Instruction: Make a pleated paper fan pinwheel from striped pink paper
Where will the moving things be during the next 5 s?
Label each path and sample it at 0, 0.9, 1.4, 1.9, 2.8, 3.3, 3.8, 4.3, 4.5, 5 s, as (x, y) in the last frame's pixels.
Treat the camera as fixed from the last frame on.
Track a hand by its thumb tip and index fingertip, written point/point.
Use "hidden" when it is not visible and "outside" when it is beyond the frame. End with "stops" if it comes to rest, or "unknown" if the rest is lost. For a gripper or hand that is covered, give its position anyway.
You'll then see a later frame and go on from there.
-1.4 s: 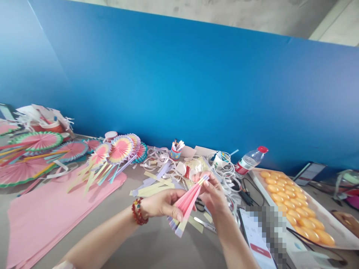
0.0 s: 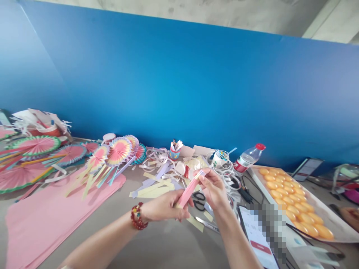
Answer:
pleated pink striped paper: (188, 192) (191, 186) (191, 187) (186, 192) (184, 196) (182, 193) (181, 194) (181, 193) (180, 192) (171, 214)
left hand: (193, 217)/(192, 206) (188, 195)/(187, 203) (187, 193)/(185, 205) unknown
right hand: (201, 176)/(201, 174) (205, 175)/(205, 174) (206, 177)/(207, 176) (199, 183)/(200, 181) (196, 182)/(196, 182) (194, 179)/(195, 180) (194, 177)/(195, 180) (193, 176)/(194, 179) (193, 176)/(194, 179) (187, 191)/(187, 195)

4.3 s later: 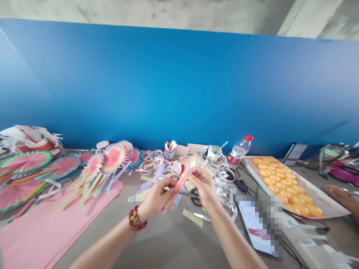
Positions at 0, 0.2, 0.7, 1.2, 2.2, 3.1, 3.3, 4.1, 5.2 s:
pleated pink striped paper: (176, 191) (175, 190) (168, 212) (166, 227) (170, 219) (172, 221) (172, 222) (170, 221) (168, 216)
left hand: (180, 187)/(178, 191) (179, 187)/(177, 190) (171, 211)/(176, 199) (169, 227)/(174, 217) (170, 219)/(176, 209) (174, 219)/(175, 217) (173, 216)/(175, 218) (173, 214)/(172, 222) (169, 209)/(168, 217)
right hand: (186, 173)/(187, 175) (186, 173)/(187, 176) (181, 187)/(182, 192) (179, 205)/(180, 208) (176, 201)/(175, 198) (178, 202)/(179, 203) (178, 203)/(179, 203) (175, 204)/(177, 205) (170, 209)/(173, 212)

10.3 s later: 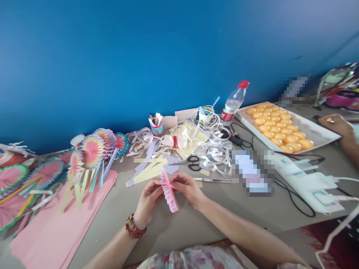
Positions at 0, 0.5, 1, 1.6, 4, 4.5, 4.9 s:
left hand: (164, 186)/(163, 186) (164, 186)/(165, 186) (162, 186)/(165, 187) (162, 186)/(164, 186) (161, 186)/(164, 186) (163, 187)/(163, 190) (164, 190)/(163, 197)

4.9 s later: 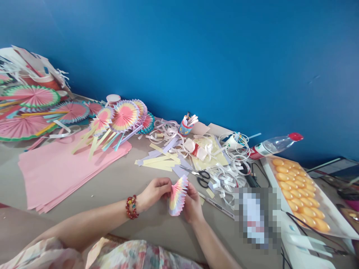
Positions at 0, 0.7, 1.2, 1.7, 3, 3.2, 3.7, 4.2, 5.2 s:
pleated pink striped paper: (177, 195) (177, 194) (176, 195) (178, 193) (178, 189) (178, 190) (179, 191) (175, 188) (170, 180)
left hand: (175, 188)/(170, 194) (175, 187)/(171, 194) (174, 188)/(170, 195) (176, 187)/(173, 190) (173, 188)/(172, 191) (175, 186)/(173, 192) (177, 186)/(175, 192) (175, 185)/(173, 190) (170, 178)/(169, 179)
right hand: (177, 190)/(179, 187) (177, 190)/(179, 186) (177, 190)/(179, 187) (178, 190)/(181, 186) (176, 188)/(177, 185) (178, 190)/(178, 185) (179, 192)/(179, 190) (183, 187)/(182, 180) (200, 153)/(201, 139)

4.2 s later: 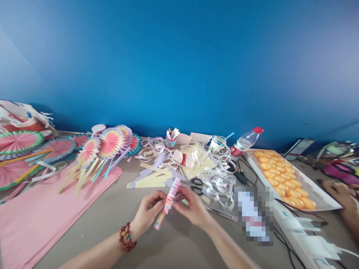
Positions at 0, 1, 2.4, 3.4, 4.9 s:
pleated pink striped paper: (168, 203) (161, 195) (161, 197) (147, 182) (147, 178)
white card wound with red thread: (183, 158) (186, 156) (232, 82) (318, 108) (280, 115)
left hand: (167, 199)/(167, 205) (161, 192)/(162, 195) (160, 192)/(161, 194) (150, 184)/(151, 181) (148, 161)/(151, 173)
right hand: (175, 199)/(173, 193) (188, 162)/(186, 149) (228, 91)/(227, 80) unknown

